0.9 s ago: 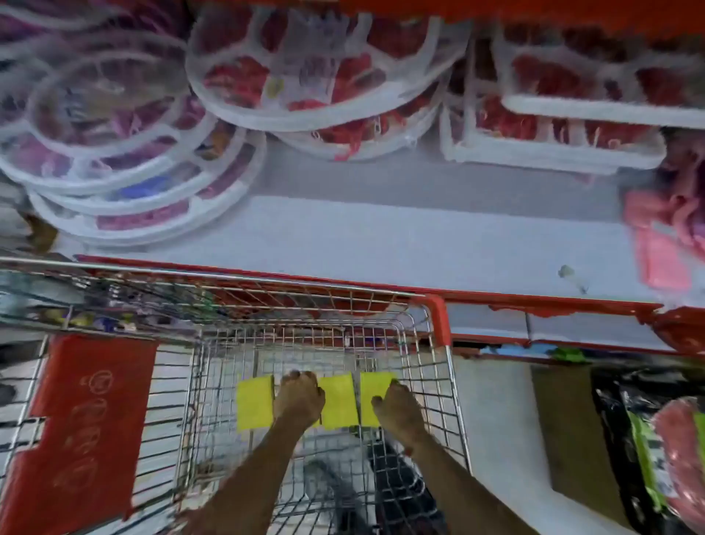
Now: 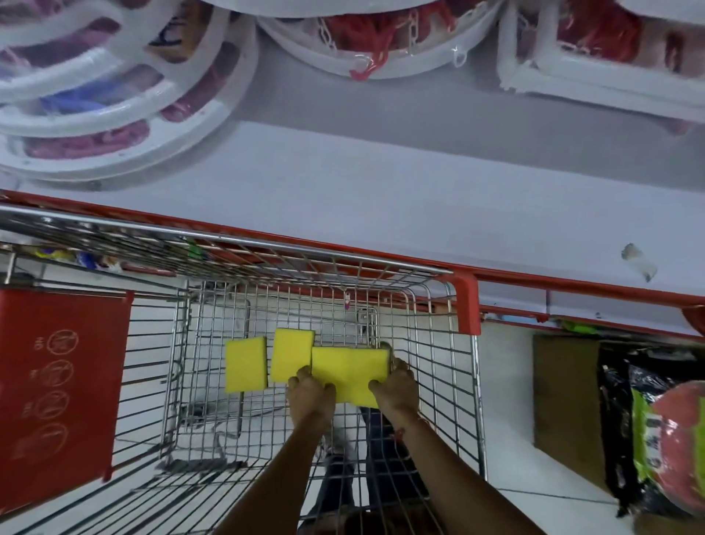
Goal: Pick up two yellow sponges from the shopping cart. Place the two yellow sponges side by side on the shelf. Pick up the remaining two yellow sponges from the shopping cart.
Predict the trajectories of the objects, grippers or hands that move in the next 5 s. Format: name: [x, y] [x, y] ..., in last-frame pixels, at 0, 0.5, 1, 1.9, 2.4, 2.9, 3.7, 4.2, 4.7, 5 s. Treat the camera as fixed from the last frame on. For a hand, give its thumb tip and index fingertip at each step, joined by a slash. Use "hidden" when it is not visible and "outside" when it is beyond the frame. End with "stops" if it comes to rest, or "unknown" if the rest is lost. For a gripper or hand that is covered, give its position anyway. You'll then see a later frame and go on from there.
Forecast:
yellow sponge: [332, 374] [341, 375] [323, 348] hidden hidden hidden hidden hidden hidden hidden
yellow sponge: [370, 377] [375, 377] [392, 353] hidden hidden hidden hidden hidden hidden hidden
yellow sponge: [246, 365] [246, 365] [246, 365] [246, 365] [246, 365] [246, 365] [246, 365] [246, 365] [246, 364] [264, 373]
left hand: [328, 387]/[308, 370] [339, 381]/[322, 375] [304, 362]/[304, 348] unknown
right hand: [371, 385]/[388, 372] [370, 383]/[382, 375] [396, 372]/[397, 352] unknown

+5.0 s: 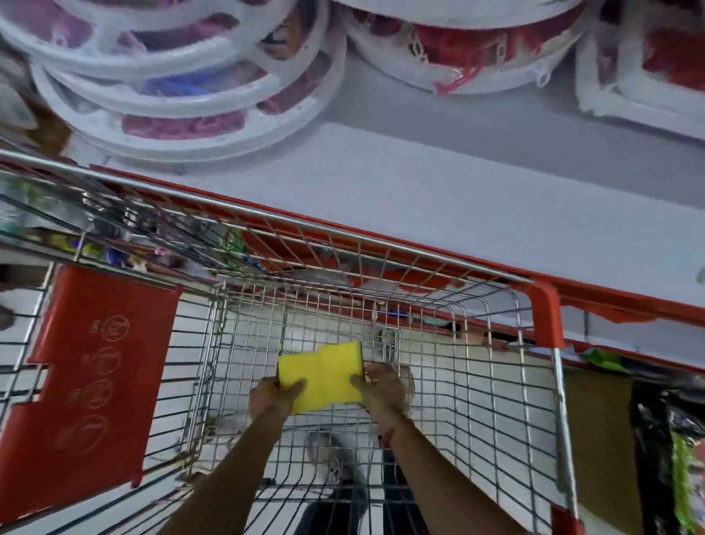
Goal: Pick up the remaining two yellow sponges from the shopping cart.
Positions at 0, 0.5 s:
yellow sponge: [302, 382] [332, 363]
yellow sponge: [343, 372] [387, 380]
left hand: [307, 378]/[290, 388] [330, 371]/[315, 369]
right hand: [348, 378]/[362, 373] [395, 384]/[406, 377]

